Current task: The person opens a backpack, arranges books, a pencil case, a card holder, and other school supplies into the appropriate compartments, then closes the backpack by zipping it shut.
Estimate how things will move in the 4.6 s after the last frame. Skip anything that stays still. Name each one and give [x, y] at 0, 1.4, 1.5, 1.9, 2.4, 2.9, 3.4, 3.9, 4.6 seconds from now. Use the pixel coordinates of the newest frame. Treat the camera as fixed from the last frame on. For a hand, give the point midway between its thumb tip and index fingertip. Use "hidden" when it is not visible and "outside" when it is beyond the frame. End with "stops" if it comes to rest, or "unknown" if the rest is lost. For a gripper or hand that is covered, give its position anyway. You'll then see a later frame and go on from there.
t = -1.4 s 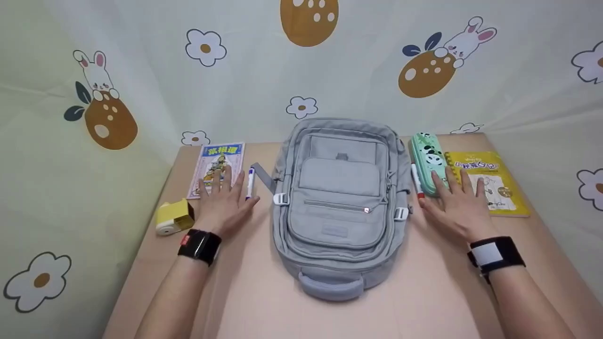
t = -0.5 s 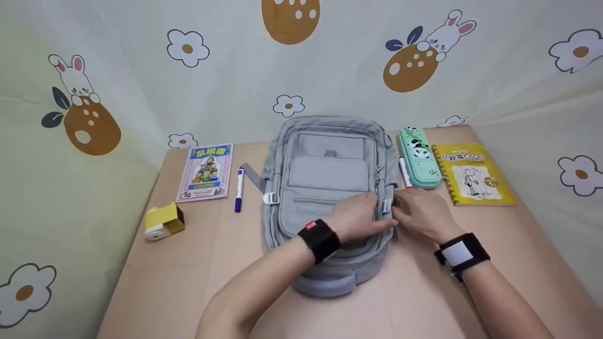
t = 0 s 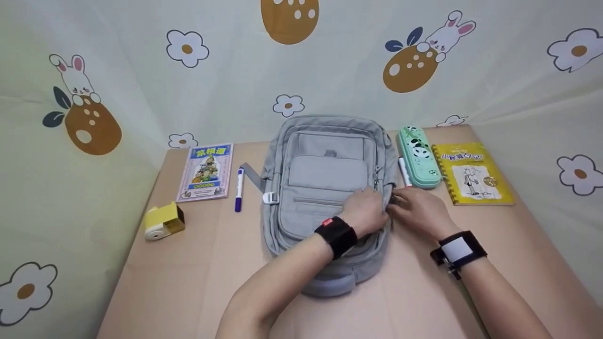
left hand: [376, 211] [371, 212] [372, 212] [372, 212] [372, 213] [374, 244] [369, 246] [370, 250] [357, 260]
right hand: [386, 202] [390, 201] [392, 202] [394, 213] [385, 228] [394, 232] [397, 239] [387, 249] [394, 251]

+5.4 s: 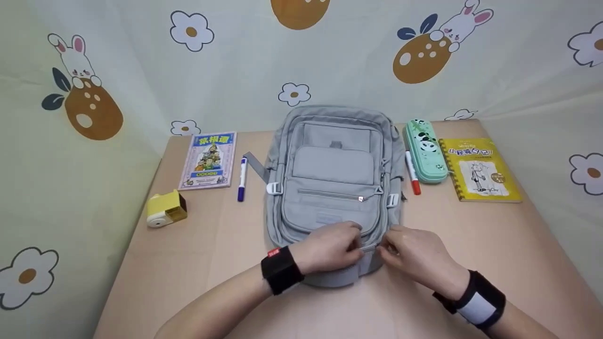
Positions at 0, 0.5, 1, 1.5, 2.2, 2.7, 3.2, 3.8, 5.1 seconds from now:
left hand: [355, 254] [335, 256] [336, 252] [317, 254] [284, 247] [285, 247] [285, 247] [284, 248] [304, 256]
right hand: [380, 253] [381, 255] [352, 259] [350, 257] [345, 259] [307, 256] [311, 259] [358, 258] [354, 260]

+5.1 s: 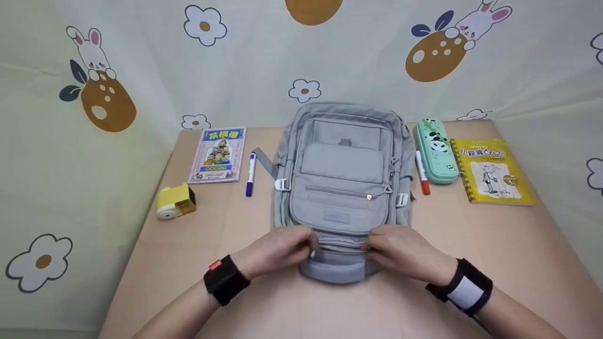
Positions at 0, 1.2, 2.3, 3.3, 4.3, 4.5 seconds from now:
left hand: [311, 252] [279, 242] [273, 239] [262, 222] [263, 206] [264, 207]
right hand: [361, 258] [365, 259] [330, 259] [301, 249] [293, 247] [284, 237]

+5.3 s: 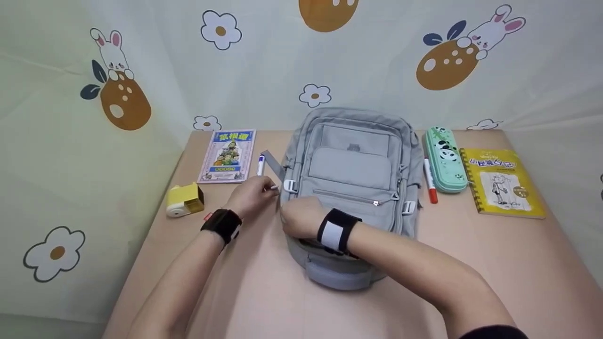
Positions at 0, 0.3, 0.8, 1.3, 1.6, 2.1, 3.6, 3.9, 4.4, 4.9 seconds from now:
left hand: [272, 195] [276, 181] [279, 178] [269, 176] [292, 200] [302, 249] [312, 191] [319, 184] [314, 175] [314, 168]
right hand: [287, 225] [288, 227] [286, 232] [308, 238] [341, 234] [381, 260] [398, 184] [400, 175] [419, 170] [483, 179]

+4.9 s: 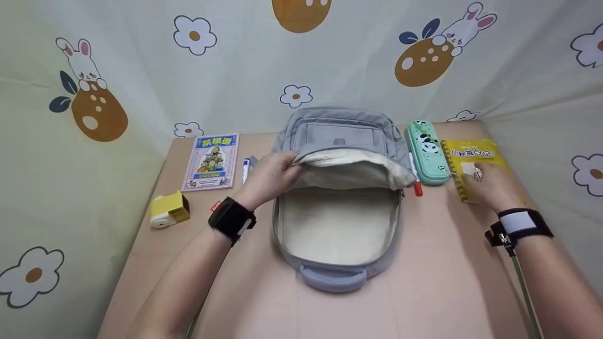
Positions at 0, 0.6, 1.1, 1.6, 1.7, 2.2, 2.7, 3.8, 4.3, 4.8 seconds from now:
yellow book: [481, 169] [483, 170] [483, 170] [485, 171] [485, 171] hidden hidden [474, 213] [400, 233] [351, 198]
left hand: [298, 172] [300, 173] [299, 173] [300, 174] [301, 174] [302, 172] [299, 172] [299, 163] [303, 160] [308, 156]
right hand: [464, 172] [484, 194] [491, 193] [498, 193] [498, 191] unknown

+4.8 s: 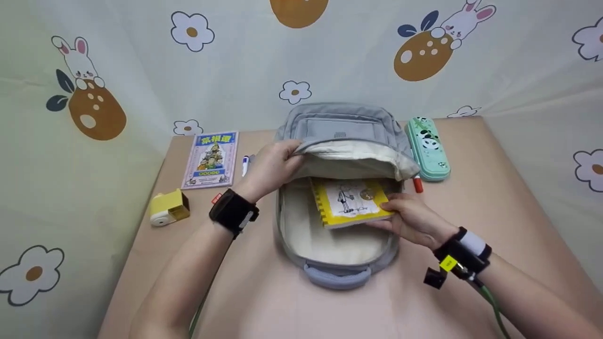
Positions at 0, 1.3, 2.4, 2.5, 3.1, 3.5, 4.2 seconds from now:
yellow book: [350, 196] [332, 187] [330, 192] stops
left hand: [306, 154] [304, 159] [306, 160] [305, 160] [305, 161] [303, 167] [273, 159]
right hand: [375, 201] [346, 183] [398, 164] [397, 161] [380, 168] [378, 163] [380, 162]

